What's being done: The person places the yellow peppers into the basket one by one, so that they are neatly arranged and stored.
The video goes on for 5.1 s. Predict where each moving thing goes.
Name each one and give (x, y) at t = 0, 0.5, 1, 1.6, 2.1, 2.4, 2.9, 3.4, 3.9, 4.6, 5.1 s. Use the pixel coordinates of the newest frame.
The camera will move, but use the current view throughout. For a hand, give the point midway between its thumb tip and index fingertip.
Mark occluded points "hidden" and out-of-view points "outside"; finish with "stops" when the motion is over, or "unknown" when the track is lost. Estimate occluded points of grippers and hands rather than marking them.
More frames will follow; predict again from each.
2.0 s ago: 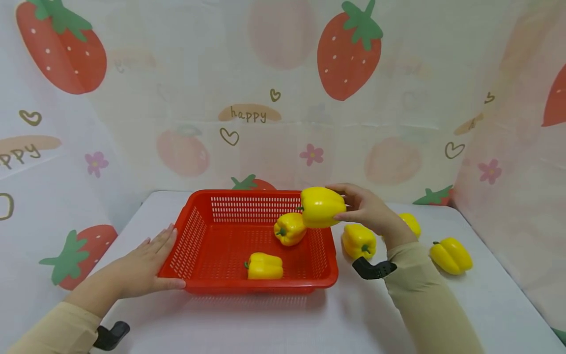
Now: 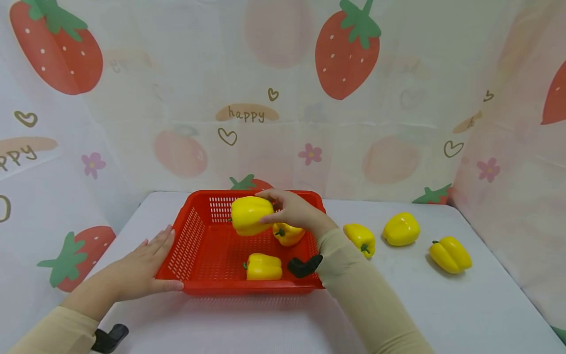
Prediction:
yellow bell pepper: (252, 215) (245, 219) (264, 240) stops
right hand: (254, 207) (252, 205) (254, 206) (263, 202) (281, 194) (291, 193) (312, 193) (333, 196) (348, 206) (355, 222) (351, 225)

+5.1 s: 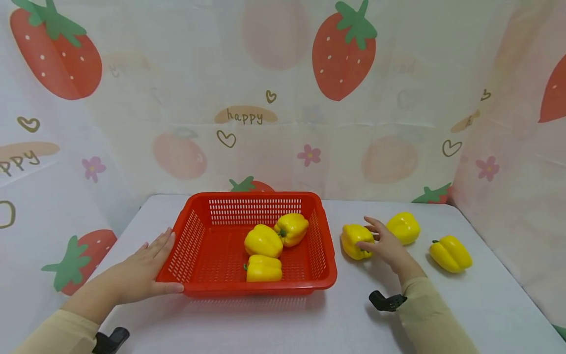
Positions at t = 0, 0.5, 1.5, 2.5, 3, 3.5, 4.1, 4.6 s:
yellow bell pepper: (356, 242) (357, 241) (360, 239) (357, 213) (344, 210) (333, 213) (317, 225) (312, 234)
right hand: (350, 226) (349, 228) (354, 228) (350, 207) (338, 204) (327, 207) (312, 218) (306, 226)

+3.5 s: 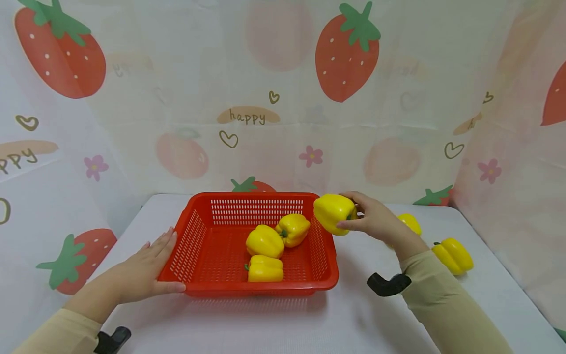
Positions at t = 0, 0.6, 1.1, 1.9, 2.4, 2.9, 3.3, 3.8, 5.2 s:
yellow bell pepper: (335, 213) (319, 226) (314, 234) (298, 259) stops
right hand: (329, 208) (314, 219) (308, 227) (308, 229) (308, 229) (319, 218) (344, 203) (370, 198) (394, 214)

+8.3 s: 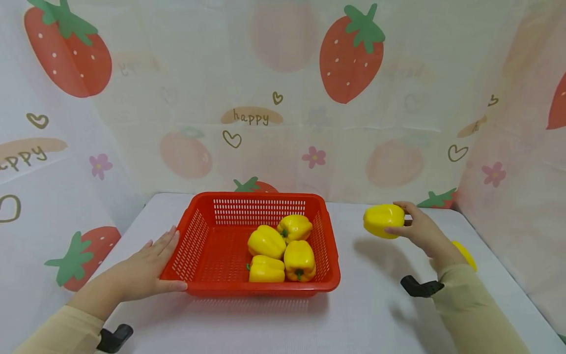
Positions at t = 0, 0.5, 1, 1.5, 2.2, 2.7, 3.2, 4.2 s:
yellow bell pepper: (384, 220) (368, 211) (343, 202) (310, 203) (270, 210) (246, 220) (234, 228) (223, 243)
right hand: (378, 212) (363, 204) (339, 197) (308, 197) (271, 203) (247, 212) (236, 219) (238, 219)

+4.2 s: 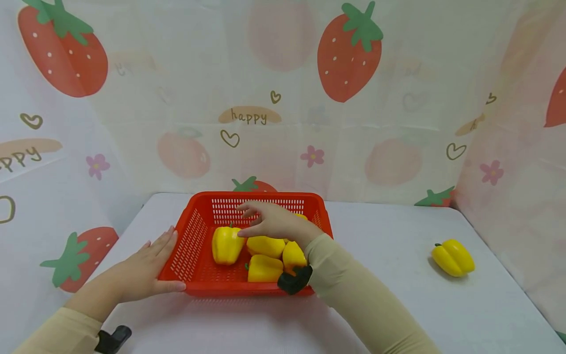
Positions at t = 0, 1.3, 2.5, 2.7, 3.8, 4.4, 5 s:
right hand: (237, 219) (276, 201) (337, 198) (353, 199) (423, 215) (443, 226) (445, 236)

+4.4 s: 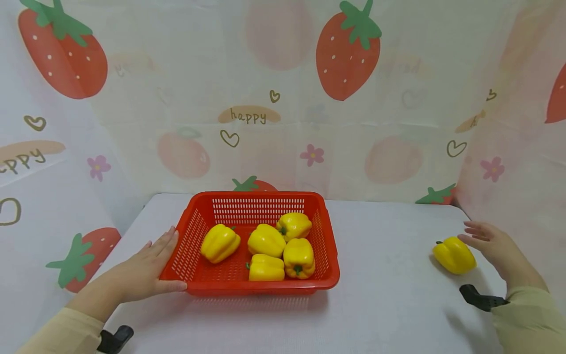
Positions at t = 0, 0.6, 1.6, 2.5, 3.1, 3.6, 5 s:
yellow bell pepper: (455, 255) (455, 255) (452, 255) (449, 248) (437, 238) (421, 227) (349, 203)
right hand: (444, 224) (446, 234) (440, 242) (438, 236) (424, 227) (408, 216) (339, 197)

